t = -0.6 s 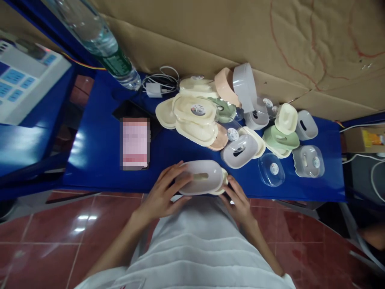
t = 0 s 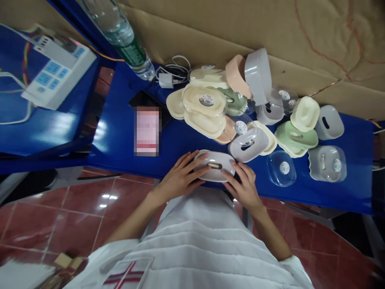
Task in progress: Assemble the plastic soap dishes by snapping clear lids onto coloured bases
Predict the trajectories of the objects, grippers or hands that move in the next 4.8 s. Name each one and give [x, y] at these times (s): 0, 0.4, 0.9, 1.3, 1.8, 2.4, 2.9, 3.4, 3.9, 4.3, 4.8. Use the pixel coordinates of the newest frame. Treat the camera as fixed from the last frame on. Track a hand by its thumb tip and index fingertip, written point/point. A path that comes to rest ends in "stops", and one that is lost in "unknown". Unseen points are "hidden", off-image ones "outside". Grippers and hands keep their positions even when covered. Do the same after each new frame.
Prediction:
grey slotted soap dish base: [214, 165] [213, 164] [212, 167] [213, 170] [211, 171] [315, 174] [347, 186] [347, 180] stops
grey slotted soap dish base: [247, 145] [247, 145] [247, 145] [247, 145] [247, 145] [247, 145] [245, 151] [231, 157] [216, 168] [236, 163] [233, 160]
clear lid with sticker: [241, 128] [241, 128] [243, 137] [213, 167] [212, 169] [318, 172] [350, 184] [349, 179] stops
cream soap dish tray: [266, 136] [266, 136] [266, 136] [266, 136] [266, 136] [266, 136] [266, 136] [266, 136] [244, 153] hidden hidden
left hand: [200, 178]/[211, 168] [201, 175]/[209, 165] [200, 179]/[201, 153] [202, 179]/[206, 150] [201, 180]/[207, 152] [223, 199]/[216, 165] [235, 178]/[249, 165] [223, 171]/[229, 164] [202, 184]/[210, 179] [221, 177]/[233, 173] [217, 174]/[226, 168]
right hand: [226, 180]/[222, 172] [227, 180]/[221, 173] [235, 149]/[240, 127] [219, 184]/[211, 170] [214, 185]/[207, 170] [287, 189]/[336, 189] [326, 180]/[356, 184] [301, 174]/[321, 161] [246, 172]/[241, 163] [241, 181]/[248, 163] [235, 173]/[236, 158]

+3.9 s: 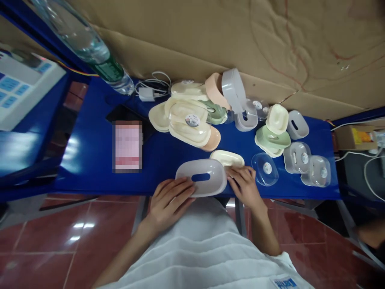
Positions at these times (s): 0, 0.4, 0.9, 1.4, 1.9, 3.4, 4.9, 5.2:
grey slotted soap dish base: [202, 177] [221, 169] [218, 167] [218, 170] [220, 170] [219, 170] [243, 142] [243, 142]
clear lid with sticker: [265, 169] [265, 169] [265, 169] [265, 169] [261, 169] [219, 167] [245, 141] [245, 141]
left hand: [191, 195]/[198, 189] [210, 185]/[220, 180] [205, 182]/[213, 175] [184, 133]/[190, 115] [194, 159]/[203, 147] [210, 182]/[213, 163] [172, 136]/[171, 120] [174, 138]/[173, 121]
right hand: [232, 177]/[227, 169] [229, 187]/[233, 169] [223, 179]/[222, 165] [222, 181]/[224, 166] [254, 178]/[265, 165] [222, 183]/[219, 174] [201, 155]/[194, 139] [202, 157]/[192, 149]

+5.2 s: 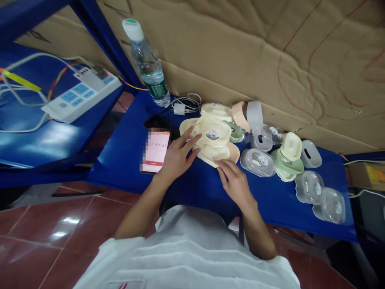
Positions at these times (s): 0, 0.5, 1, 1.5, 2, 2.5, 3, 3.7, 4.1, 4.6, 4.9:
peach slotted soap dish base: [233, 153] [233, 153] [226, 153] [228, 178] [213, 185] [216, 184] [217, 179] [219, 179] [216, 180] [221, 193] [227, 198]
clear lid with sticker: [211, 134] [212, 137] [199, 156] [197, 147] [189, 158] [189, 158] [189, 158] [219, 178] [217, 180] [222, 193] [228, 198]
cream soap dish tray: [214, 153] [209, 178] [212, 189] [210, 187] hidden hidden hidden hidden hidden hidden hidden
left hand: [200, 150]/[202, 135] [202, 153]/[205, 136] [201, 183]/[206, 170] [200, 174]/[203, 159] [197, 195]/[202, 181] [200, 194]/[208, 186] [197, 184]/[206, 174] [215, 185]/[220, 172] [213, 196]/[223, 186] [217, 206]/[226, 198] [221, 211]/[223, 198]
right hand: [221, 170]/[213, 161] [224, 196]/[218, 187] [234, 168]/[228, 160] [241, 198]/[235, 190] [230, 202]/[221, 195] [224, 202]/[222, 195] [225, 199]/[221, 191] [230, 196]/[232, 185] [230, 197]/[222, 189] [223, 205]/[224, 192] [229, 208]/[234, 196]

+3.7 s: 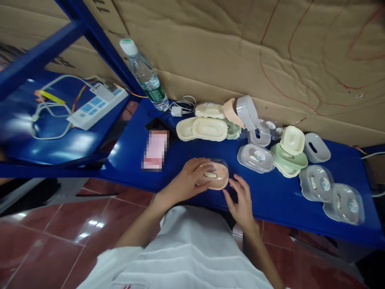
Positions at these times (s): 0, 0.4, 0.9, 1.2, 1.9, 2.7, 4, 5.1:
peach slotted soap dish base: [213, 175] [211, 176] [216, 189] [221, 195] [247, 194] [282, 200] stops
green slotted soap dish base: [233, 130] [233, 130] [233, 130] [233, 130] [233, 130] [233, 130] [233, 130] [213, 164]
clear lid with sticker: [212, 173] [211, 176] [217, 189] [221, 194] [249, 195] [285, 201] stops
cream soap dish tray: [210, 128] [210, 128] [210, 128] [210, 128] [210, 128] [210, 128] [214, 165] [221, 145]
left hand: [209, 181]/[214, 168] [208, 191]/[216, 181] [212, 202]/[220, 193] [214, 206]/[215, 192] [202, 180]/[208, 173] [192, 150]/[192, 135] [212, 160]/[220, 149] [207, 178]/[215, 176]
right hand: [226, 192]/[226, 180] [226, 194]/[217, 185] [220, 201]/[218, 187] [225, 205]/[227, 191] [246, 209]/[257, 195] [215, 161]/[211, 147] [221, 181]/[217, 174] [221, 182]/[219, 171]

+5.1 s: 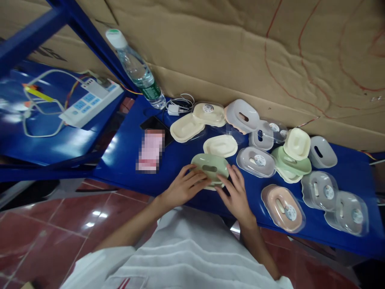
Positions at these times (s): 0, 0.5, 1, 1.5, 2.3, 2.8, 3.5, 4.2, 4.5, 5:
green slotted soap dish base: [210, 168] [208, 175] [208, 176] [210, 176] [215, 187] [207, 185] [194, 183] [199, 183] stops
clear lid with sticker: [235, 133] [235, 133] [235, 133] [235, 133] [235, 133] [235, 133] [232, 135] [204, 176] [198, 182] [199, 185]
cream soap dish tray: [220, 146] [220, 146] [220, 146] [220, 146] [215, 170] [217, 171] [216, 149] stops
left hand: [203, 183]/[212, 182] [196, 189]/[205, 185] [197, 190]/[205, 186] [206, 172]/[211, 167] [206, 183]/[209, 180] [202, 189]/[207, 173] [188, 194]/[187, 191] [188, 195]/[189, 181] [187, 197]/[193, 189] [185, 196]/[193, 195]
right hand: [218, 187]/[216, 176] [216, 193]/[210, 185] [215, 194]/[207, 186] [211, 195]/[205, 186] [218, 193]/[219, 181] [222, 189]/[219, 184] [225, 143]/[230, 130] [212, 200]/[208, 189] [207, 206]/[203, 197] [207, 204]/[203, 198]

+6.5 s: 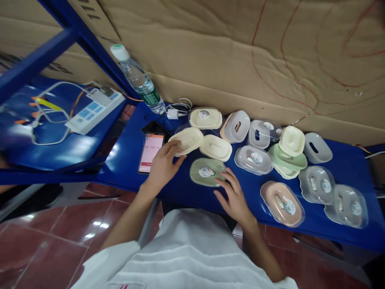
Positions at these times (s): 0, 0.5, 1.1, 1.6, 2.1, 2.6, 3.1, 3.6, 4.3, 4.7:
grey slotted soap dish base: [237, 126] [237, 126] [240, 128] [226, 184] [235, 186] [237, 186] [238, 185] [212, 184] [211, 181] [209, 181]
green slotted soap dish base: [208, 173] [209, 173] [196, 173] [198, 153] stops
clear lid with sticker: [207, 172] [207, 172] [194, 173] [197, 151] stops
cream soap dish tray: [216, 148] [216, 148] [216, 148] [216, 148] [215, 149] [191, 172] [211, 190] hidden hidden hidden
cream soap dish tray: [186, 141] [179, 134] [179, 134] [179, 134] [179, 134] [179, 134] [179, 134] [179, 134] [187, 129] [186, 137]
left hand: [184, 155]/[183, 151] [203, 185]/[206, 165] [188, 185]/[192, 171] [184, 159]/[191, 152] [201, 150]/[202, 151] [169, 189]/[174, 185] [195, 199]/[202, 192] [196, 195]/[203, 191] [193, 139]/[196, 133] [208, 127]/[216, 110]
right hand: [216, 192]/[213, 180] [231, 160]/[232, 148] [239, 141]/[241, 138] [234, 209]/[231, 202] [212, 212]/[207, 203] [205, 191]/[202, 177] [236, 207]/[232, 193] [220, 203]/[210, 193] [217, 197]/[212, 184] [215, 197]/[213, 185]

